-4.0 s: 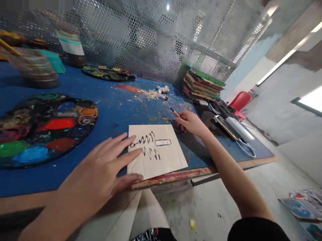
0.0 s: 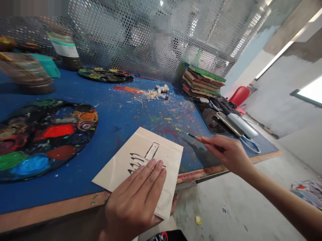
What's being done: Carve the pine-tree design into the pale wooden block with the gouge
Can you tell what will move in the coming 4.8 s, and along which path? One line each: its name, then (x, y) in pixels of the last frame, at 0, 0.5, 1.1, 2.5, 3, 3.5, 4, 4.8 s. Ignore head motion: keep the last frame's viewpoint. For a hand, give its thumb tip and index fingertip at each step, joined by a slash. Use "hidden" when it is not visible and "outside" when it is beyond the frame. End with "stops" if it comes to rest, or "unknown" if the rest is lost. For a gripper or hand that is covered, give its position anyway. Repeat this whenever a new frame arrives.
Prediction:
pale wooden block with pine-tree drawing: (144, 163) (146, 164) (149, 166) (148, 147) (149, 143) (149, 144) (150, 144) (146, 146)
wooden-handled carving gouge: (208, 143) (277, 168) (194, 177) (200, 155) (200, 154) (205, 150) (208, 143) (194, 162)
right hand: (205, 146)/(198, 142) (263, 164)/(284, 164) (190, 173)/(182, 171) (185, 148)/(178, 145) (187, 150)/(185, 143) (191, 147)/(190, 136) (195, 140)/(194, 134) (170, 155)/(168, 152)

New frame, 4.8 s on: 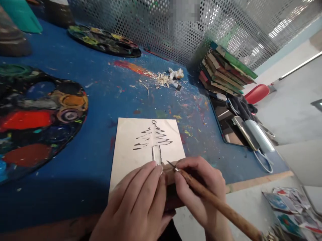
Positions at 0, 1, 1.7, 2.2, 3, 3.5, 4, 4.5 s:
wooden-handled carving gouge: (211, 197) (205, 184) (205, 188) (209, 187) (205, 187) (210, 188) (212, 195) (215, 196)
left hand: (170, 203)/(165, 177) (161, 205)/(166, 187) (163, 204)/(167, 187) (161, 202)/(166, 186) (164, 203)/(167, 182) (169, 205)/(167, 180) (168, 209)/(168, 183) (165, 206)/(168, 184)
right hand: (177, 173)/(176, 171) (170, 169)/(172, 179) (169, 172)/(171, 179) (177, 171)/(181, 182) (172, 174)/(175, 177) (175, 172)/(179, 179) (177, 172)/(181, 181) (178, 172)/(183, 182)

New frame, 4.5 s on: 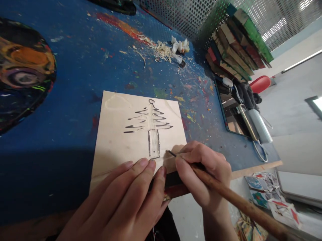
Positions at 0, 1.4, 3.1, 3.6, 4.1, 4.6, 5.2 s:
wooden-handled carving gouge: (224, 191) (227, 144) (230, 173) (230, 169) (220, 166) (227, 172) (227, 172)
left hand: (159, 197)/(165, 175) (159, 203)/(164, 177) (154, 194)/(163, 175) (154, 191)/(164, 175) (154, 192)/(161, 176) (156, 196)/(163, 179) (155, 196)/(162, 179)
right hand: (177, 162)/(184, 174) (181, 139)/(192, 152) (183, 149)/(191, 166) (184, 147)/(193, 165) (172, 152)/(183, 161) (180, 146)/(189, 161) (182, 146)/(192, 164)

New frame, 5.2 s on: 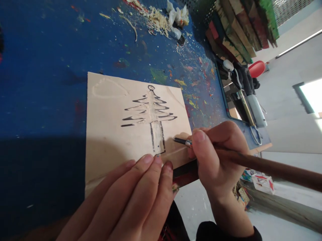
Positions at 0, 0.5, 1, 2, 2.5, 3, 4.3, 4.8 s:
pale wooden block with pine-tree drawing: (138, 130) (140, 133) (144, 138) (151, 135) (170, 152) (171, 165) hidden (143, 150)
wooden-handled carving gouge: (247, 161) (247, 156) hidden (258, 160) (276, 165) (276, 170) (202, 102) (198, 114)
right hand: (190, 135)/(201, 154) (190, 137)/(202, 156) (199, 135)/(217, 146) (206, 142)/(218, 161) (237, 140)/(241, 163) (231, 142)/(232, 164) (183, 78)/(178, 67) (185, 120)/(169, 116)

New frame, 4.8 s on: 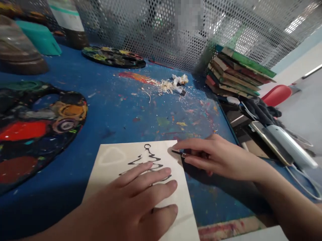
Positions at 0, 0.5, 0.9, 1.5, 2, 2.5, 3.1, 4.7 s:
pale wooden block with pine-tree drawing: (140, 191) (139, 188) (132, 185) (130, 197) (136, 206) (134, 202) (134, 199) hidden
wooden-handled carving gouge: (196, 155) (210, 175) (199, 168) (175, 149) (238, 35) (165, 146) outside (189, 131)
left hand: (157, 212)/(174, 212) (171, 225)/(183, 208) (156, 210)/(182, 207) outside/(184, 205) outside/(185, 222) outside/(183, 217) outside/(184, 216) unknown
right hand: (183, 162)/(171, 156) (204, 180)/(189, 177) (193, 176)/(181, 175) (167, 154)/(165, 165) (222, 36)/outside (165, 149)/(165, 146) (206, 1)/(202, 19) (183, 136)/(171, 126)

